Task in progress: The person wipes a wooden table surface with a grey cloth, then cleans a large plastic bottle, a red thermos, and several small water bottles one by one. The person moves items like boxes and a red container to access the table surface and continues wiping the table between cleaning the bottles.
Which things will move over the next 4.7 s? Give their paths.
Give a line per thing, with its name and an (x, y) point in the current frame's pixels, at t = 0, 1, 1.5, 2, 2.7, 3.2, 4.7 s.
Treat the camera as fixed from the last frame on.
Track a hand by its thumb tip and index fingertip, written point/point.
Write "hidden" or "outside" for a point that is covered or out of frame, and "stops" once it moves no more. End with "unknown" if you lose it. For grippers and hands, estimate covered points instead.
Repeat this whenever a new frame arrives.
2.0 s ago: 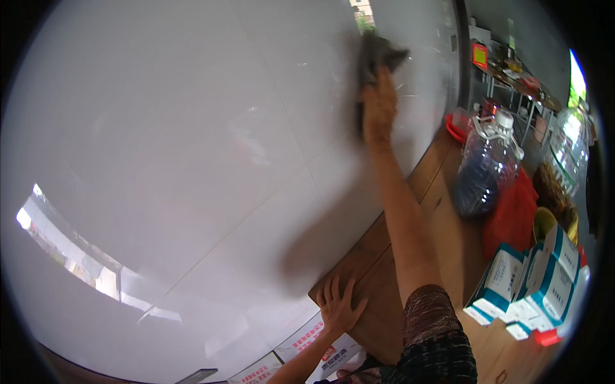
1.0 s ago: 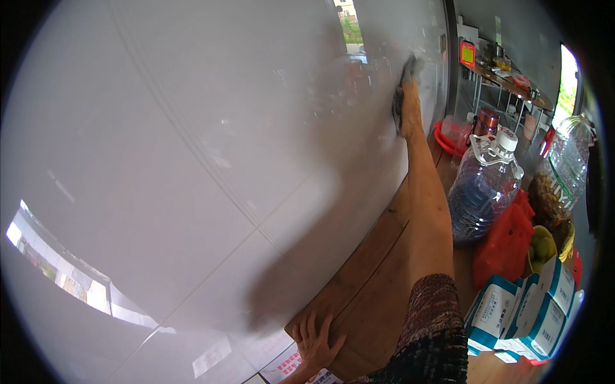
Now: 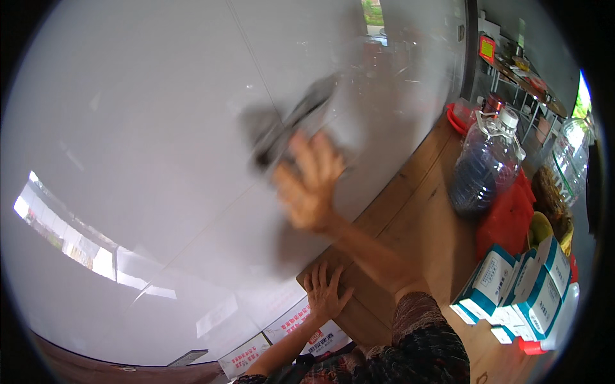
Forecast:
grey cloth: (293, 130) (423, 128) (373, 194) (316, 274) (423, 171) (431, 200) (372, 227)
left hand: (351, 289)/(340, 269) (349, 297)/(339, 273) (349, 289)/(329, 264) (308, 294)/(298, 276) (341, 286)/(333, 266) (344, 285)/(336, 264) (341, 283)/(327, 258)
right hand: (279, 191)/(272, 166) (419, 123)/(431, 116) (362, 195)/(370, 195) (318, 298)/(317, 283) (422, 178)/(427, 164) (424, 212)/(430, 197) (358, 244)/(359, 227)

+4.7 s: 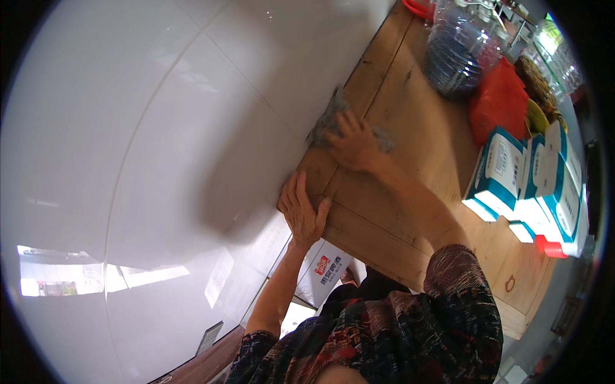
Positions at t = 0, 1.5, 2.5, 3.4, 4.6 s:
grey cloth: (341, 127) (419, 178) (362, 191) (423, 236) (448, 229)
large plastic bottle of dark liquid: (463, 51) (463, 51) (463, 51) (463, 51) (445, 45)
left hand: (326, 200)/(301, 175) (353, 204)/(336, 182) (350, 204)/(325, 175) (346, 199)/(328, 177) (485, 3)/outside
right hand: (332, 150)/(326, 131) (408, 194)/(410, 174) (348, 219)/(342, 203) (407, 258)/(412, 238) (440, 255)/(439, 240)

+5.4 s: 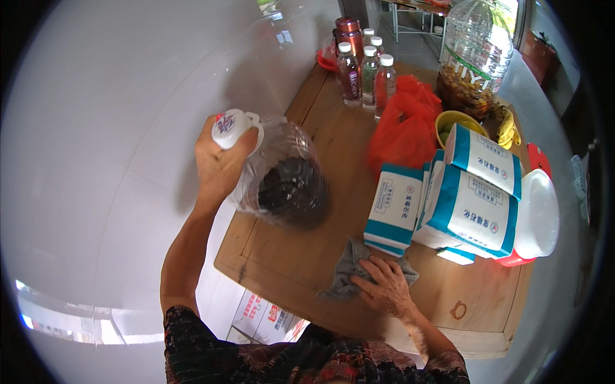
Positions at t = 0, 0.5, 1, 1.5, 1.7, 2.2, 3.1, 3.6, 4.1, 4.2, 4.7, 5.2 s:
grey cloth: (363, 271) (283, 266) (284, 171) (258, 252) (244, 253) (331, 229) (263, 147) (331, 197) (234, 239) (242, 206) (267, 161) (297, 256)
large plastic bottle of dark liquid: (277, 173) (255, 255) (261, 258) (250, 257) (247, 257) (257, 243) (264, 240) (261, 251) (250, 257) (255, 255) (251, 251) (247, 248)
left hand: (253, 130)/(243, 121) (226, 221)/(224, 203) (236, 232)/(224, 201) (226, 212)/(223, 184) (229, 214)/(223, 188) (232, 204)/(227, 180) (244, 218)/(236, 177) (236, 232)/(214, 186) (219, 224)/(211, 187) (221, 222)/(211, 183) (226, 222)/(211, 188) (214, 218)/(203, 188)
right hand: (364, 292)/(357, 279) (309, 286)/(309, 266) (264, 166)/(261, 151) (251, 285)/(246, 270) (247, 282)/(243, 265) (331, 237)/(329, 225) (270, 162)/(267, 159) (326, 226)/(324, 208) (247, 248)/(241, 218) (250, 206)/(247, 172) (280, 174)/(275, 165) (294, 275)/(299, 245)

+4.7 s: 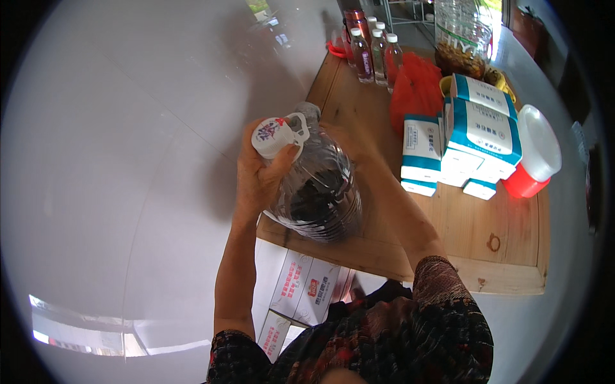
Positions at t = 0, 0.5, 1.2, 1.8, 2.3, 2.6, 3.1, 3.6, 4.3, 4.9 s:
grey cloth: (309, 117) (348, 192) (335, 168) (260, 141) (271, 113) (256, 137) (312, 180) (262, 174) (372, 129) (315, 127)
large plastic bottle of dark liquid: (309, 184) (307, 183) (299, 195) (307, 200) (301, 199) (297, 201) (295, 204) (311, 213) (310, 188) (313, 191)
left hand: (294, 145)/(277, 120) (283, 141)/(270, 121) (259, 136)/(272, 115) (316, 163)/(279, 114) (314, 165)/(257, 111) (311, 160)/(260, 106) (309, 219)/(250, 149) (321, 223)/(259, 162) (315, 220)/(256, 164) (310, 146)/(260, 130)
right hand: (323, 124)/(315, 122) (348, 209)/(347, 183) (333, 208)/(333, 178) (293, 140)/(280, 118) (266, 113)/(279, 110) (275, 147)/(270, 127) (338, 208)/(311, 189) (271, 191)/(257, 182) (368, 128)/(362, 126) (330, 134)/(318, 121)

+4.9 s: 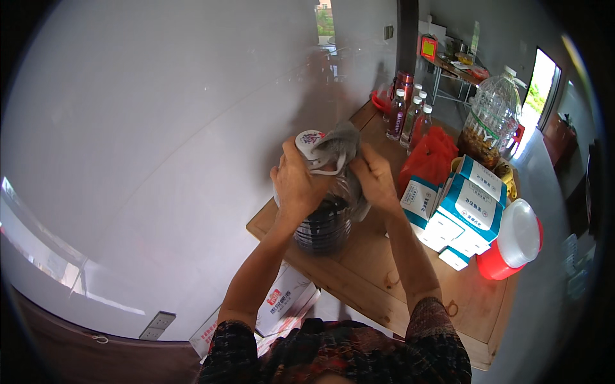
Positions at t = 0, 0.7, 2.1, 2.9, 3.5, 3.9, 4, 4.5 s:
grey cloth: (341, 154) (350, 163) (326, 187) (353, 173) (297, 160) (340, 188) (349, 201) (326, 226)
large plastic bottle of dark liquid: (320, 202) (321, 187) (317, 192) (320, 189) (320, 191) (326, 191) (326, 190) (329, 183)
left hand: (332, 166)/(299, 138) (314, 152)/(303, 131) (319, 155)/(301, 129) (321, 154)/(298, 130) (292, 193)/(258, 154) (302, 186)/(276, 147) (302, 179)/(279, 144) (329, 151)/(313, 125)
right hand: (351, 164)/(346, 150) (344, 172)/(343, 155) (357, 162)/(347, 150) (347, 162)/(339, 153) (306, 156)/(293, 156) (345, 192)/(339, 196) (346, 203)/(341, 203) (306, 235)/(341, 213)

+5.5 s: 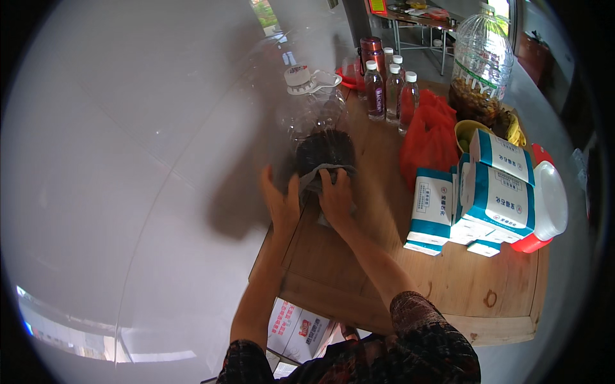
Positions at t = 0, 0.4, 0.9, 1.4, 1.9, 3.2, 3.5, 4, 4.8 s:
grey cloth: (322, 182) (329, 154) (354, 147) (346, 223) (475, 272) (486, 266) (477, 268) (463, 274) (439, 285)
large plastic bottle of dark liquid: (317, 130) (319, 105) (325, 96) stops
teal and white tissue pack: (432, 204) (432, 204) (432, 204) (432, 204) (432, 204) (437, 205) (434, 202) (389, 245) (426, 285)
left hand: (299, 178)/(273, 165) (329, 234)/(311, 216) (329, 234)/(312, 216) (323, 224)/(309, 211) (408, 219)/(381, 194) (448, 245)/(421, 197) (446, 239)/(414, 194) (398, 274)/(363, 239) (423, 315)/(409, 280)
right hand: (327, 184)/(324, 170) (330, 152)/(333, 137) (347, 156)/(353, 142) (341, 241)/(347, 226) (473, 285)/(482, 267) (483, 274)/(484, 258) (473, 279)/(474, 264) (461, 281)/(463, 266) (435, 288)/(436, 277)

